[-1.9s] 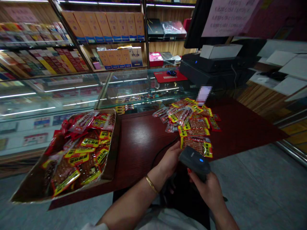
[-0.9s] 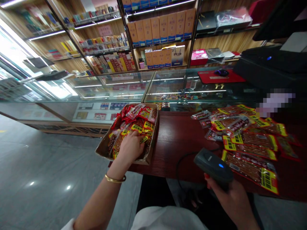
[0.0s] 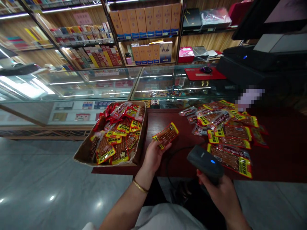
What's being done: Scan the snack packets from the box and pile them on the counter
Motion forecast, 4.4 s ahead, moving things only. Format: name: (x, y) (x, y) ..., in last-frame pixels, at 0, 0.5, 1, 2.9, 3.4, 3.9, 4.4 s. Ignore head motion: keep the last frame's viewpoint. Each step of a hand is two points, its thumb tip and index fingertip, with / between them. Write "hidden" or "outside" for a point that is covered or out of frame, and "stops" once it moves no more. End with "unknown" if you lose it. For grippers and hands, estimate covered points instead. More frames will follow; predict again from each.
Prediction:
yellow-ended spicy stick packet: hidden hidden hidden hidden (116, 132) (123, 128) (155, 129)
left hand: (162, 141)/(162, 137) (163, 147)/(168, 144) (162, 141)/(157, 131) (146, 134)/(150, 128) (119, 139)/(121, 126) (125, 143)/(131, 139) (136, 132)/(135, 135)

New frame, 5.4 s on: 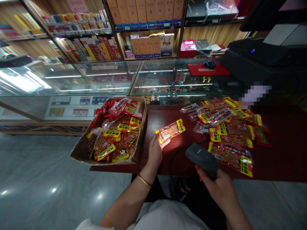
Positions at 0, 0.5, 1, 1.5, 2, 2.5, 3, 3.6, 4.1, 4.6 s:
black handheld barcode scanner: (202, 159) (207, 160) (224, 164) (205, 157) (205, 160) (212, 160) (211, 160) (206, 156) stops
yellow-ended spicy stick packet: (171, 131) (174, 125) (217, 103) hidden hidden hidden hidden hidden hidden hidden
yellow-ended spicy stick packet: hidden hidden hidden hidden (109, 132) (165, 128) (167, 132) (166, 137) stops
left hand: (161, 133)/(164, 132) (165, 129)/(166, 126) (211, 97)/(212, 95) (129, 137)/(133, 129) (112, 135)/(117, 134) (149, 133)/(150, 131) (163, 140)/(163, 136) (161, 144)/(161, 137) (161, 144)/(161, 135) (162, 143)/(160, 134)
right hand: (198, 168)/(198, 170) (203, 168)/(203, 171) (218, 171)/(217, 174) (198, 167)/(199, 168) (198, 170)/(200, 173) (203, 168)/(204, 170) (203, 167)/(205, 172) (200, 165)/(201, 166) (199, 164)/(199, 164) (200, 162)/(199, 163)

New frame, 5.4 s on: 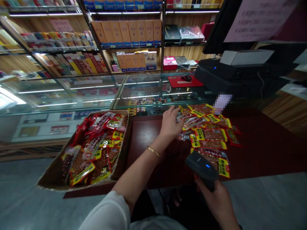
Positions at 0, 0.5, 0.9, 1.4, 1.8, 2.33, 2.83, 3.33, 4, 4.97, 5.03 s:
black handheld barcode scanner: (202, 168) (196, 166) (192, 165) (197, 166) (192, 165) (191, 163) (191, 162) (198, 163) (210, 167) (188, 164) (187, 163)
small clear snack packet: (93, 146) (92, 146) (94, 141) (153, 143) (155, 151) (158, 148) (157, 147) (168, 144) hidden hidden hidden
left hand: (183, 120)/(181, 108) (91, 151)/(92, 145) (95, 150)/(99, 145) (149, 143)/(155, 142) (156, 156)/(153, 141) (154, 149)/(149, 149) (154, 149)/(149, 150) (161, 142)/(161, 138) unknown

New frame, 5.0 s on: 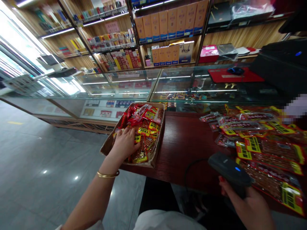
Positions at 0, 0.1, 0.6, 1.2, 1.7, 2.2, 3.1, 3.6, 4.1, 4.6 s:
black handheld barcode scanner: (230, 172) (230, 171) (234, 173) (240, 175) (245, 177) (231, 173) (220, 176) (225, 177) (257, 184) (237, 175)
yellow-ended spicy stick packet: (132, 137) (131, 135) (138, 132) (150, 132) (194, 149) (191, 146) (190, 145) (190, 144) (262, 116) (266, 122)
left hand: (138, 141)/(137, 130) (137, 140)/(137, 133) (146, 139)/(137, 125) (143, 138)/(142, 131) (183, 156)/(191, 151) (182, 146)/(181, 137) (181, 144)/(180, 137) (182, 143)/(180, 136) (244, 110)/(237, 99) (146, 136)/(149, 130)
right hand: (220, 182)/(223, 185) (221, 182)/(223, 185) (224, 184)/(225, 185) (230, 183)/(233, 189) (235, 185)/(235, 191) (225, 182)/(225, 185) (217, 186)/(219, 196) (223, 187)/(221, 190) (249, 192)/(248, 196) (229, 187)/(228, 186)

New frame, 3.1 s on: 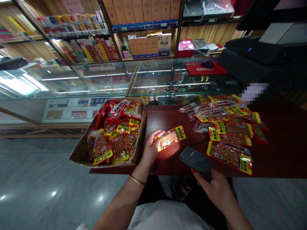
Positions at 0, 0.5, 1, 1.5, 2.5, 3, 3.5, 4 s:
black handheld barcode scanner: (196, 161) (200, 161) (223, 161) (209, 157) (202, 155) (207, 150) stops
yellow-ended spicy stick packet: (171, 137) (170, 136) (222, 105) (229, 109) stops
yellow-ended spicy stick packet: (102, 148) (102, 148) (102, 148) (100, 145) (95, 136) (171, 132) (170, 137) (172, 142)
left hand: (162, 138)/(161, 131) (162, 137)/(161, 130) (212, 100)/(207, 91) (123, 135)/(126, 128) (83, 145)/(88, 140) (167, 136)/(170, 130) (167, 137)/(168, 134) (169, 141)/(168, 130)
right hand: (194, 170)/(196, 178) (199, 170)/(198, 173) (217, 169)/(217, 173) (204, 169)/(204, 167) (197, 163)/(194, 161) (201, 159)/(199, 157) (200, 160)/(200, 162) (201, 159)/(202, 160)

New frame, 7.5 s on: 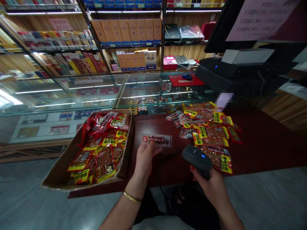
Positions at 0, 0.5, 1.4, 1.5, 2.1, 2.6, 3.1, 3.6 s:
black handheld barcode scanner: (197, 158) (194, 158) (199, 158) (201, 158) (201, 159) (192, 160) (195, 161) (203, 162)
clear packet with dark snack: (157, 141) (156, 143) (166, 135) (172, 130) hidden hidden hidden hidden
yellow-ended spicy stick packet: (82, 159) (82, 159) (82, 159) (82, 159) (82, 159) (88, 162) (95, 141) (164, 142)
left hand: (156, 138)/(155, 138) (153, 144)/(154, 142) (159, 136)/(158, 135) (164, 132)/(163, 130) (136, 140)/(136, 136) (98, 154)/(99, 143) (84, 145)/(87, 145) (155, 140)/(156, 141)
right hand: (191, 168)/(193, 173) (189, 166)/(189, 170) (194, 165)/(195, 170) (197, 166)/(197, 171) (196, 167)/(197, 172) (185, 171)/(189, 175) (189, 172)/(192, 175) (196, 170)/(197, 173)

